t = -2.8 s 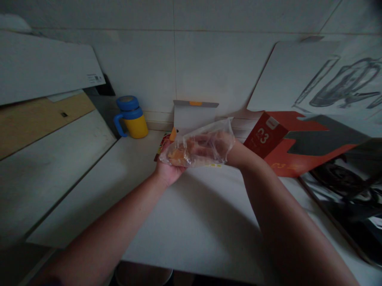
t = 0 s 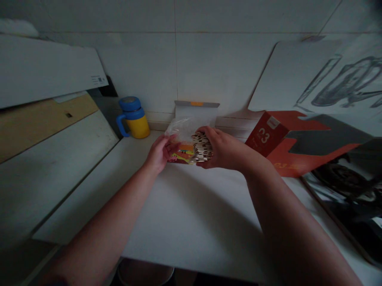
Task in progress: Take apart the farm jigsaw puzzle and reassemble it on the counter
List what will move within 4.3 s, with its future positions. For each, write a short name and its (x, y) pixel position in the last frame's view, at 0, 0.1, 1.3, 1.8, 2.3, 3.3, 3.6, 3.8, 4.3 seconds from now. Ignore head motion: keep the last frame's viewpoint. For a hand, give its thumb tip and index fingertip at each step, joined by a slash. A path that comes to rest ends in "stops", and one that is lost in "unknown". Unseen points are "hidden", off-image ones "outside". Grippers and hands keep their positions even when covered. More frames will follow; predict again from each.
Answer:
clear plastic bag: (182, 132) (184, 130) (186, 130) (191, 132) stops
stack of jigsaw pieces: (202, 147) (204, 146) (203, 138) (205, 168) (199, 178) (209, 167) (209, 166) (208, 165) (203, 165)
left hand: (171, 137)/(170, 135) (175, 138)/(174, 133) (183, 146)/(178, 138) (214, 183)/(211, 160) (208, 178)/(216, 164) (215, 184)/(211, 159) (217, 185)/(211, 160) (213, 180)/(208, 160) (206, 179)/(204, 156)
right hand: (200, 164)/(196, 134) (202, 163)/(199, 133) (198, 154)/(204, 128) (207, 174)/(207, 157) (200, 186)/(195, 165) (210, 176)/(213, 154) (214, 175)/(216, 153) (209, 178)/(214, 153) (211, 174)/(207, 157)

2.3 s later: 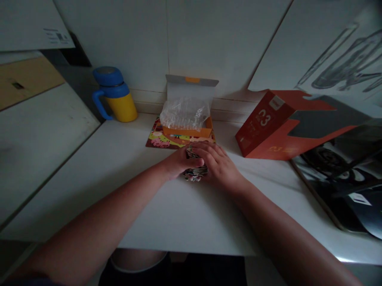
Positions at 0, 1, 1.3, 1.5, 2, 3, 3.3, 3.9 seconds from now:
stack of jigsaw pieces: (195, 164) (204, 152) (205, 151) (203, 151) (198, 150) (196, 154) (197, 154) (199, 151)
teal and yellow jigsaw piece: hidden hidden hidden hidden hidden (207, 146) (208, 146) (214, 141)
left hand: (205, 164)/(213, 149) (211, 170)/(207, 144) (213, 170)/(206, 145) (209, 166)/(203, 145) (201, 165)/(199, 141) (207, 166)/(204, 142) (208, 167)/(205, 141) (204, 156)/(203, 144)
right hand: (195, 172)/(190, 151) (205, 161)/(209, 139) (209, 160)/(212, 137) (204, 163)/(211, 137) (207, 160)/(203, 141) (205, 156)/(213, 143) (206, 153)/(213, 140) (211, 147)/(218, 138)

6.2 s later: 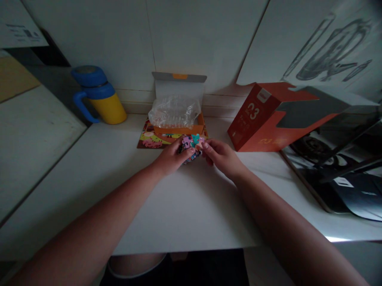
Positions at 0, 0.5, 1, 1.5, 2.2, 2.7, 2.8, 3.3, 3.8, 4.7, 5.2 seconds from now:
stack of jigsaw pieces: (190, 149) (184, 149) (185, 149) (192, 151) (188, 149) (190, 151) (189, 151) (193, 155) (195, 155) (193, 156) (192, 158)
teal and magenta jigsaw piece: (197, 141) (209, 138) (203, 144) hidden hidden hidden hidden hidden hidden hidden hidden
pink jigsaw piece: (187, 141) (181, 135) (183, 135) (191, 144) (185, 137) (188, 140) (188, 139) (189, 140) (189, 142) (189, 146) (191, 146)
left hand: (196, 149)/(197, 141) (186, 139)/(187, 136) (189, 141)/(190, 138) (198, 154)/(199, 145) (191, 143)/(193, 140) (195, 147)/(197, 141) (194, 145)/(195, 140) (196, 146)/(200, 141) (197, 148)/(201, 144) (190, 144)/(187, 144) (191, 145)/(187, 144)
right hand: (203, 144)/(201, 151) (209, 140)/(211, 145) (204, 141)/(203, 142) (198, 148)/(199, 150) (197, 156)/(196, 145) (202, 148)/(199, 141) (195, 158)/(197, 138) (189, 173)/(194, 135) (192, 167)/(193, 137) (190, 173)/(191, 141) (192, 166)/(194, 143)

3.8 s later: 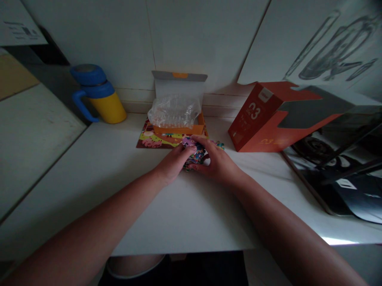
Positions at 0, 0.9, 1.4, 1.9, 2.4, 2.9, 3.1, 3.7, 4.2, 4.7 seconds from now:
pink jigsaw piece: (189, 142) (189, 146) (190, 146) (186, 145) (180, 141) (174, 142) stops
dark blue patterned jigsaw piece: hidden hidden hidden (192, 151) (192, 151) (192, 151) (192, 151) (175, 140) (161, 142) hidden
left hand: (196, 148)/(200, 144) (190, 143)/(186, 143) (190, 145)/(187, 144) (188, 143)/(183, 142) (181, 137)/(176, 138) (175, 141)/(172, 142) (179, 140)/(176, 143) (176, 132)/(172, 135) (161, 137)/(158, 135) (194, 162)/(193, 144)
right hand: (191, 167)/(192, 137) (189, 174)/(191, 141) (192, 166)/(194, 143) (193, 163)/(195, 143) (194, 161)/(196, 145) (194, 164)/(195, 145) (194, 164)/(195, 146) (193, 165)/(193, 147) (193, 165)/(193, 143) (193, 162)/(195, 145)

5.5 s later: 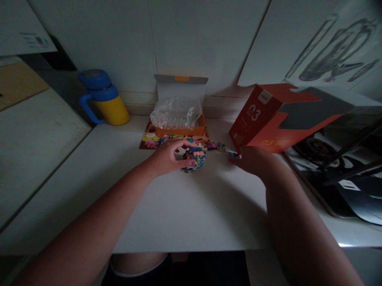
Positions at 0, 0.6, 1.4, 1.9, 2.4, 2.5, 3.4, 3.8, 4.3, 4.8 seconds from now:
orange and blue jigsaw piece: (198, 153) (198, 153) (195, 144) (140, 140) (146, 147) stops
navy and peach jigsaw piece: hidden (198, 148) (204, 143) (225, 150) (224, 164) stops
left hand: (196, 164)/(194, 148) (197, 165)/(195, 147) (194, 152)/(191, 144) (145, 133)/(142, 132) (152, 138)/(151, 137) (166, 139)/(164, 139) (194, 168)/(195, 150) (197, 170)/(196, 148) (195, 163)/(194, 151) (191, 156)/(189, 151)
right hand: (232, 158)/(236, 155) (202, 153)/(206, 153) (210, 143)/(214, 147) (229, 146)/(231, 148) (228, 154)/(227, 155) (226, 151)/(225, 150) (216, 152)/(214, 146) (217, 152)/(211, 146) (206, 157)/(199, 148) (202, 163)/(197, 148)

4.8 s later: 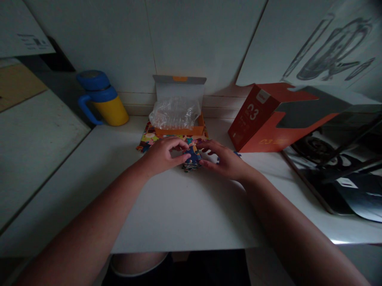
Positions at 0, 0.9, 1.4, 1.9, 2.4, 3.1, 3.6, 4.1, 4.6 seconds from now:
indigo jigsaw piece: (192, 156) (155, 170) (152, 164) stops
white, purple and green jigsaw piece: hidden (191, 156) (207, 142) (211, 157) (211, 158) stops
light turquoise jigsaw piece: hidden hidden (192, 155) (192, 155) (192, 155) (190, 155) (186, 150) (173, 141) (169, 154)
left hand: (190, 156)/(188, 151) (162, 167)/(159, 166) (160, 161)/(156, 159) (161, 165)/(155, 161) (166, 154)/(163, 153) (190, 166)/(190, 150) (188, 161)/(183, 146) (171, 143)/(173, 134) (170, 148)/(172, 149)
right hand: (201, 163)/(196, 148) (195, 167)/(192, 148) (207, 153)/(214, 138) (214, 161)/(205, 149) (214, 160)/(204, 153) (209, 165)/(204, 156) (215, 163)/(210, 157) (194, 169)/(192, 147) (194, 166)/(194, 152)

